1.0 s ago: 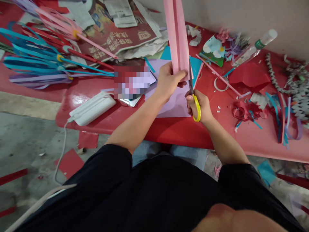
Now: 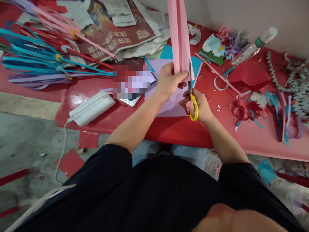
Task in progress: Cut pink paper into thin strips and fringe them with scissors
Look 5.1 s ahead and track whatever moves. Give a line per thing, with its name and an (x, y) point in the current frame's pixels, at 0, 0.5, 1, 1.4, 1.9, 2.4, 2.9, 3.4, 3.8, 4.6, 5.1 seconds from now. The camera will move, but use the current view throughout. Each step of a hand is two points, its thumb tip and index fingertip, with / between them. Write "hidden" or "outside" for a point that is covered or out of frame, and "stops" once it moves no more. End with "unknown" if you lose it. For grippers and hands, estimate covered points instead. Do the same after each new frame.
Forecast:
folded pink paper: (179, 35) (188, 41) (190, 43) (189, 44) (188, 44) (177, 46) (177, 47) (178, 50) (178, 51) (175, 52) (172, 54)
left hand: (188, 71)/(183, 74) (193, 77)/(187, 80) (194, 80)/(186, 78) (195, 79)/(187, 79) (194, 77)/(187, 78) (182, 70)/(181, 65) (186, 70)/(174, 70) (187, 73)/(177, 72) (187, 73)/(178, 73) (180, 71)/(177, 61) (179, 68)/(176, 64)
right hand: (186, 104)/(184, 97) (197, 99)/(187, 96) (192, 98)/(187, 97) (192, 94)/(188, 98) (191, 94)/(190, 98) (185, 99)/(187, 101) (186, 104)/(184, 102) (184, 105)/(186, 93) (184, 99)/(189, 97) (184, 100)/(189, 97) (186, 106)/(186, 99)

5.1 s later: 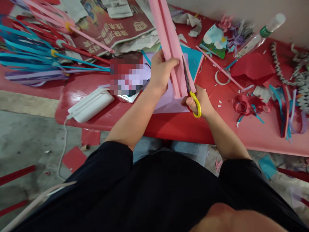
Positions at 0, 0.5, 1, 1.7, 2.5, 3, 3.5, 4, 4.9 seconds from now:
folded pink paper: (170, 45) (176, 48) (175, 48) (176, 48) (185, 53) (185, 54) (175, 53) (177, 56) (178, 58)
left hand: (178, 61)/(175, 56) (182, 64)/(180, 61) (182, 66)/(178, 61) (182, 66)/(177, 60) (186, 74)/(184, 70) (188, 72)/(184, 69) (181, 60)/(174, 55) (185, 69)/(183, 64) (181, 69)/(182, 64)

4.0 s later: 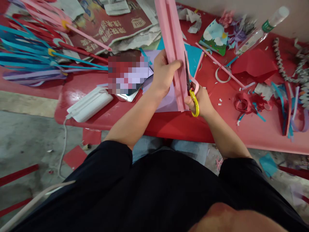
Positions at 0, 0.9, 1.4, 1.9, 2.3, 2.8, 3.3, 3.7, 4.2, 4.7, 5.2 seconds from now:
folded pink paper: (175, 53) (177, 56) (177, 55) (179, 56) (179, 56) (178, 57) (176, 56) (174, 58) (182, 62) stops
left hand: (185, 67)/(182, 62) (180, 67)/(181, 62) (184, 65)/(181, 60) (184, 64)/(180, 61) (186, 65)/(179, 62) (184, 66)/(179, 64) (179, 56)/(175, 52) (180, 59)/(176, 56) (192, 64)/(180, 61) (190, 67)/(182, 63) (186, 62)/(180, 60)
right hand: (181, 99)/(181, 87) (182, 93)/(193, 94) (185, 97)/(183, 92) (183, 101)/(182, 90) (182, 99)/(191, 94) (182, 95)/(190, 94) (183, 95)/(189, 94) (180, 105)/(183, 91) (181, 100)/(190, 91) (183, 93)/(193, 92) (183, 95)/(192, 93)

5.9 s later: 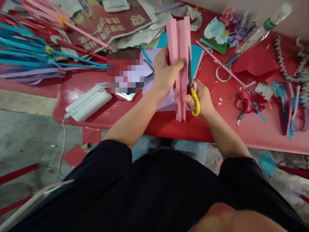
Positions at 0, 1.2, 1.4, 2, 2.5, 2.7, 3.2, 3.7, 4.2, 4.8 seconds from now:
folded pink paper: (180, 68) (181, 75) (179, 76) (179, 77) (181, 81) (182, 81) (182, 82) (184, 88) stops
left hand: (183, 60)/(181, 56) (183, 63)/(182, 61) (181, 55)/(179, 54) (182, 55)/(177, 57) (183, 60)/(180, 62) (184, 61)/(180, 61) (185, 60)/(179, 60) (191, 66)/(183, 66) (190, 66)/(183, 66) (196, 65)/(185, 63)
right hand: (182, 100)/(190, 91) (184, 95)/(192, 93) (183, 96)/(192, 94) (179, 101)/(188, 93) (182, 96)/(193, 94) (181, 95)/(193, 94) (180, 95)/(194, 94) (181, 97)/(190, 90) (182, 93)/(193, 91) (182, 91)/(192, 91)

